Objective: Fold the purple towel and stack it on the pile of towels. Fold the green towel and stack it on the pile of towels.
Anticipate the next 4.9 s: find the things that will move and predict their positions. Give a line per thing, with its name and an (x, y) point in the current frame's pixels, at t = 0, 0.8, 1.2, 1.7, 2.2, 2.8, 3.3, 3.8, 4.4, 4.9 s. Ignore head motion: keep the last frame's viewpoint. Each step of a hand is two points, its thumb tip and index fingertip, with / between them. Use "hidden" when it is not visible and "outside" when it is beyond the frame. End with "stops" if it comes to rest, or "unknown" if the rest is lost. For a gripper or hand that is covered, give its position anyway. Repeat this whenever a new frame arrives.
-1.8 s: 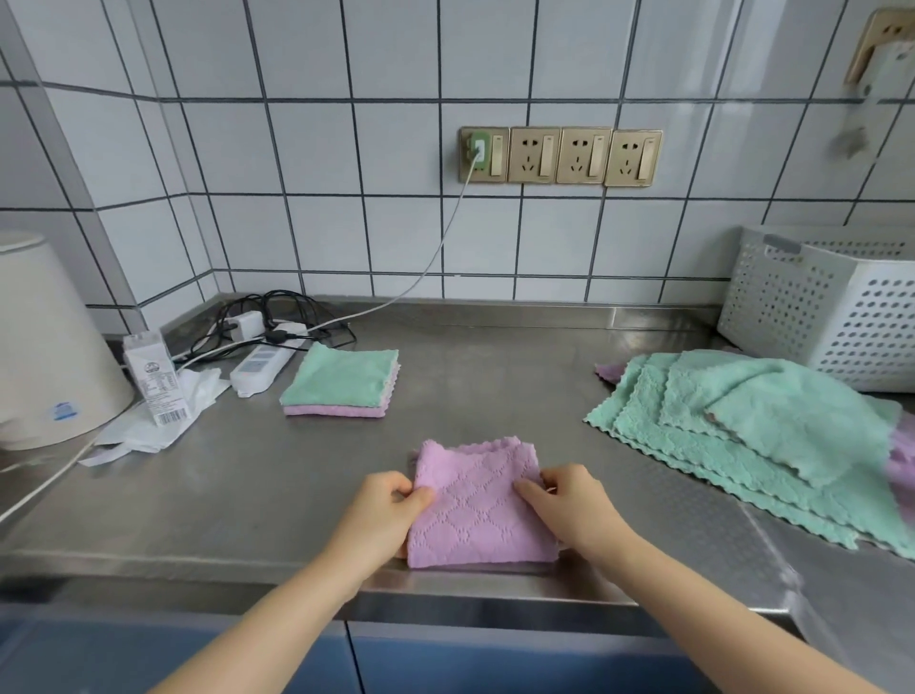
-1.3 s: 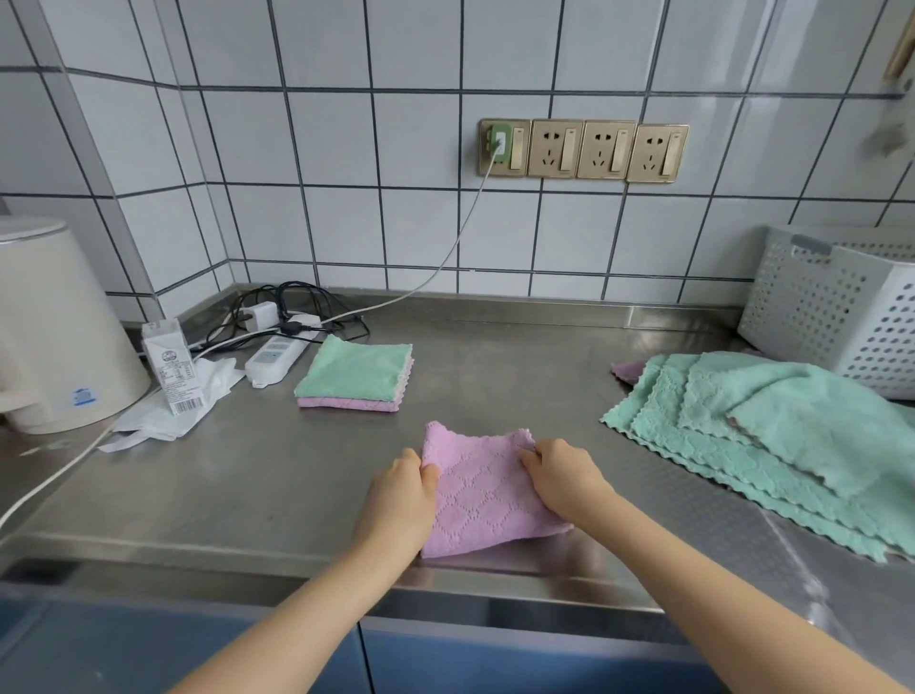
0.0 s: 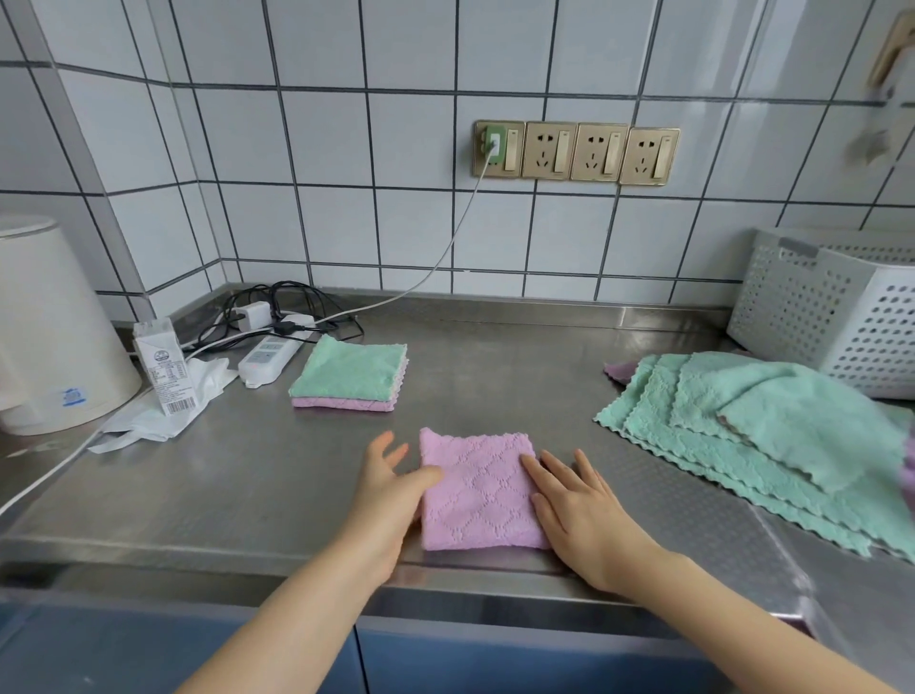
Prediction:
purple towel: (480, 491) (351, 357) (354, 365) (359, 359) (348, 360) stops
green towel with pink back: (789, 414) (789, 414) (789, 414) (789, 414) (789, 414) (752, 401) (689, 377) (557, 418) (501, 488) (495, 461)
left hand: (438, 474)/(393, 427) (320, 352)/(312, 329) (315, 363)/(311, 342) (322, 361)/(333, 346) (601, 432)/(616, 423) (793, 436)/(782, 380) (667, 370)/(688, 361) (487, 289)/(480, 299) (410, 378)/(403, 381) (501, 534)/(506, 480)
right hand: (539, 495)/(525, 450) (388, 371)/(382, 345) (395, 380)/(385, 358) (447, 391)/(436, 377) (735, 447)/(724, 431) (824, 408)/(819, 416) (914, 309)/(907, 304) (800, 266)/(782, 295) (629, 386)/(614, 387) (551, 496)/(541, 489)

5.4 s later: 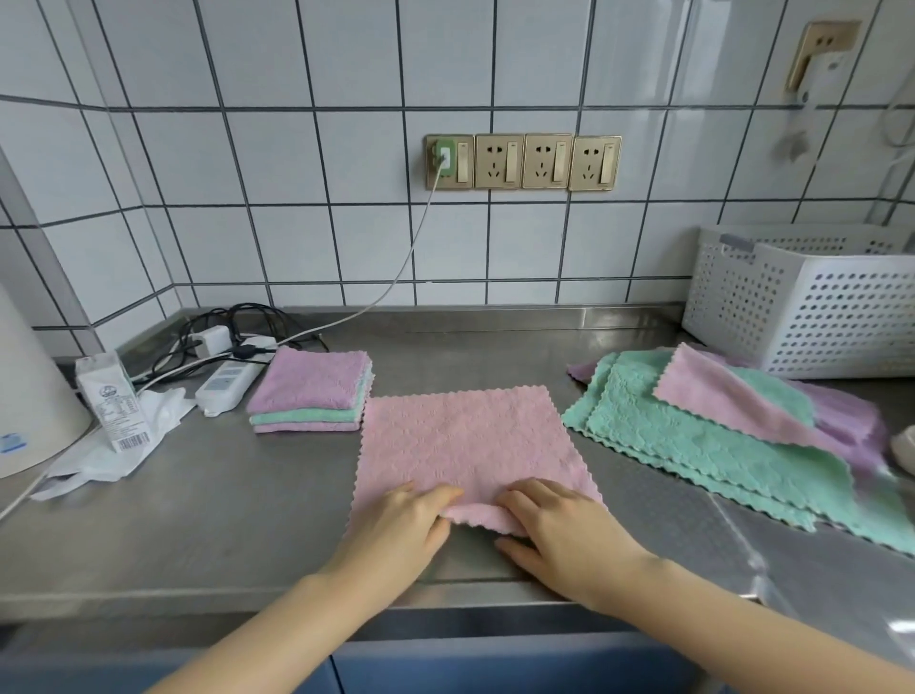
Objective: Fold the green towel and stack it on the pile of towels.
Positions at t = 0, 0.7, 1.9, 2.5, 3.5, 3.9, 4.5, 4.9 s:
green towel with pink back: (472, 455) (483, 521) (493, 500) (486, 507) (514, 517) (487, 515) (471, 486) (467, 480)
left hand: (442, 505)/(463, 482) (361, 511)/(362, 517) (475, 528)/(484, 474) (391, 604)/(383, 505) (467, 546)/(529, 551) (431, 544)/(473, 547) (414, 482)/(404, 503) (413, 463)/(403, 486)
right hand: (504, 537)/(505, 512) (602, 528)/(656, 545) (558, 494)/(545, 474) (600, 578)/(582, 569) (629, 502)/(607, 476) (534, 541)/(520, 535) (507, 449)/(527, 469) (518, 432)/(521, 445)

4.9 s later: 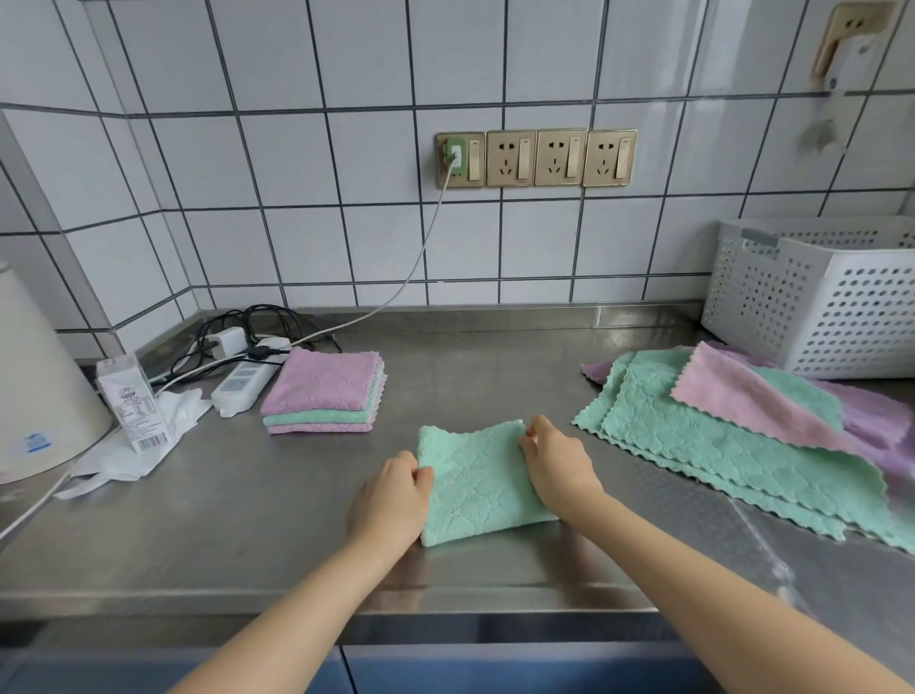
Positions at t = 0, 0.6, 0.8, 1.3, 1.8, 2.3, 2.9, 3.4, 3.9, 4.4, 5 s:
green towel with pink back: (479, 482) (473, 482) (472, 485) (480, 480) (400, 395) (331, 376) (320, 375) stops
green towel with pink back: (736, 428) (736, 428) (736, 428) (736, 428) (736, 428) (736, 428) (736, 428) (736, 428) (736, 428) (708, 419) (709, 413)
left hand: (425, 464)/(414, 488) (472, 489)/(462, 452) (441, 495)/(425, 449) (432, 464)/(375, 432) (360, 391)/(358, 363) (287, 392)/(283, 375) (268, 394)/(269, 382) (404, 415)/(417, 395) (663, 445)/(669, 429) (709, 464)/(693, 444) (674, 422)/(679, 427)
right hand: (531, 434)/(534, 447) (481, 482)/(473, 449) (524, 497)/(508, 447) (532, 496)/(534, 452) (457, 428)/(450, 364) (368, 393)/(367, 370) (372, 391)/(367, 367) (512, 410)/(500, 400) (800, 467)/(783, 460) (772, 501)/(790, 493) (808, 475)/(795, 467)

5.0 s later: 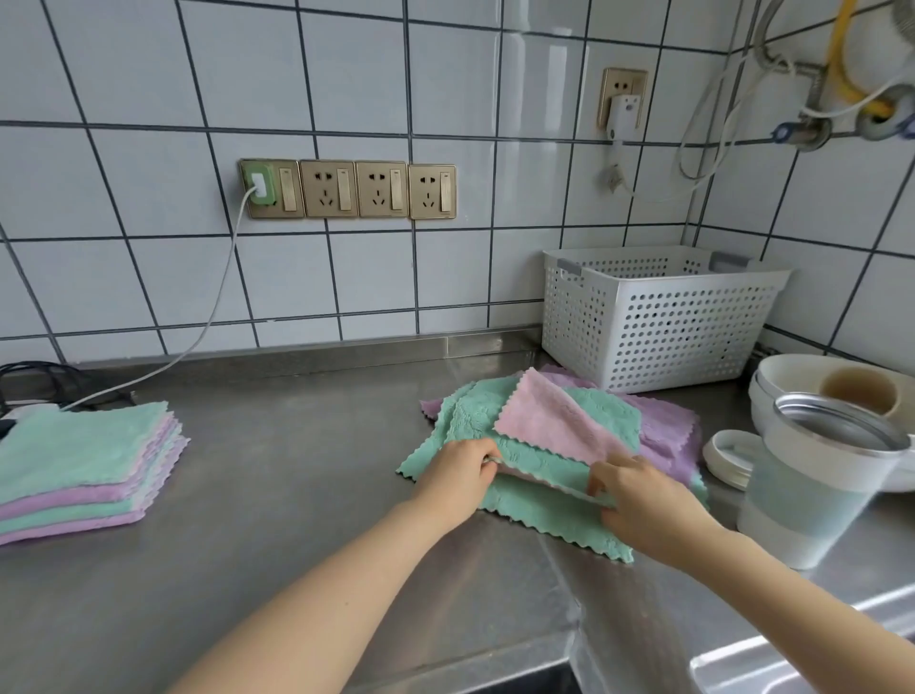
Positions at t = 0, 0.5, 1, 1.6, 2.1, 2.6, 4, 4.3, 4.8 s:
green towel with pink back: (550, 434) (491, 328) (341, 495) (327, 552) (309, 568) (288, 563) (261, 579) (281, 526) (291, 541)
left hand: (491, 458)/(497, 461) (376, 314)/(393, 297) (160, 343)/(158, 338) (170, 448)/(168, 411) (222, 594)/(256, 514) outside/(307, 608) (52, 642)/(65, 644) (121, 514)/(69, 549) (136, 529)/(107, 561)
right hand: (605, 497)/(596, 489) (614, 261)/(587, 247) (415, 314)/(460, 345) (391, 425)/(397, 404) (303, 557)/(321, 502) (264, 678)/(285, 623) (430, 566)/(447, 591) (404, 455)/(400, 470) (407, 482)/(409, 495)

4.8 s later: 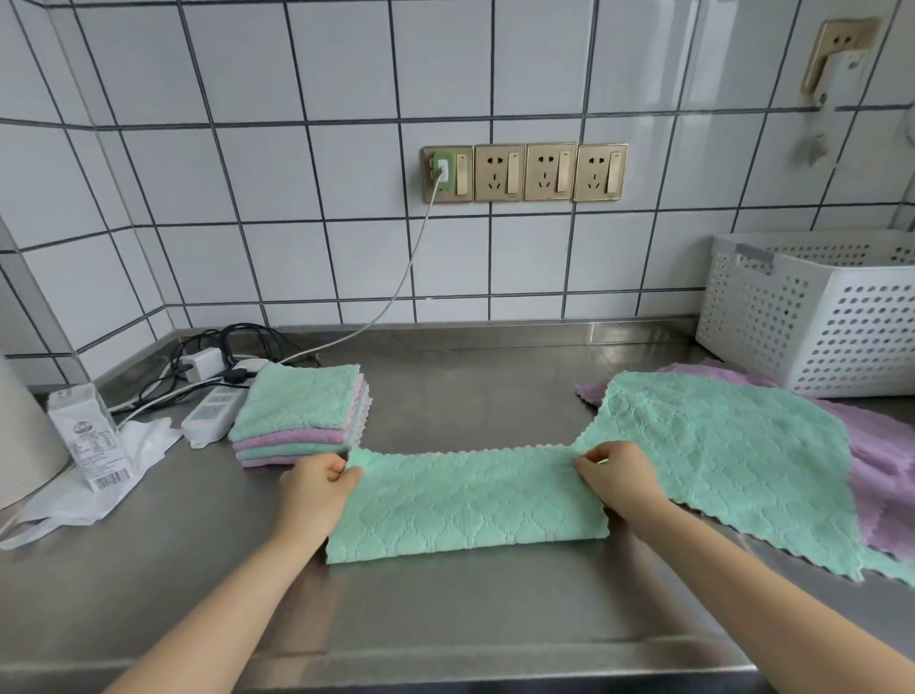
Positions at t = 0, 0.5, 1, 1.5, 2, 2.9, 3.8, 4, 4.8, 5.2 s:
green towel with pink back: (469, 501) (469, 499) (467, 498) (463, 508) (463, 504) (489, 579) (461, 544) stops
left hand: (356, 470)/(340, 492) (350, 474)/(335, 489) (493, 587)/(485, 508) (408, 596)/(394, 546) (505, 570)/(501, 530) (492, 587)/(500, 602) (419, 565)/(401, 551) (418, 555)/(390, 511) (400, 550)/(391, 498) (423, 545)/(429, 539)
right hand: (584, 463)/(583, 475) (590, 463)/(586, 472) (497, 553)/(485, 538) (591, 549)/(571, 533) (607, 577)/(591, 564) (545, 602)/(523, 574) (502, 500)/(534, 516) (511, 501)/(529, 517) (512, 498)/(498, 461) (515, 498)/(524, 505)

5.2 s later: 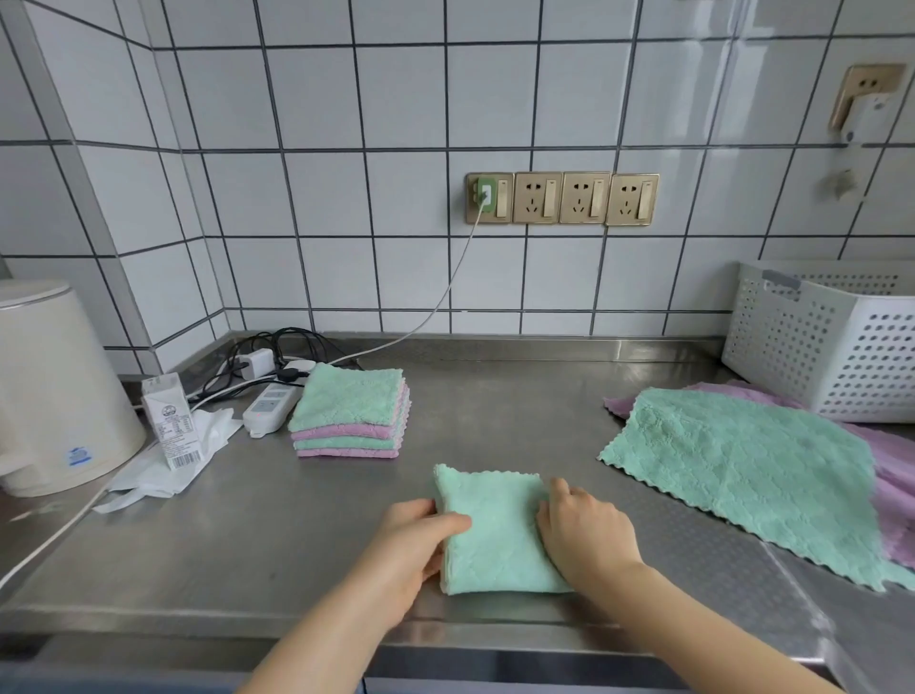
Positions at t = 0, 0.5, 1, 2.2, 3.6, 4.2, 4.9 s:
green towel with pink back: (497, 531) (385, 364) (349, 396) (344, 389) stops
green towel with pink back: (753, 471) (753, 471) (753, 471) (753, 471) (665, 425) (612, 411) (518, 421)
left hand: (468, 528)/(473, 524) (347, 362)/(352, 349) (312, 397)/(302, 393) (442, 440)/(458, 422) (637, 462)/(646, 465) (697, 428)/(665, 411) (473, 357)/(489, 366)
right hand: (549, 495)/(556, 503) (429, 377)/(446, 339) (388, 399)/(379, 380) (589, 455)/(580, 448) (826, 417)/(801, 399) (660, 304)/(665, 300) (703, 260)/(693, 271)

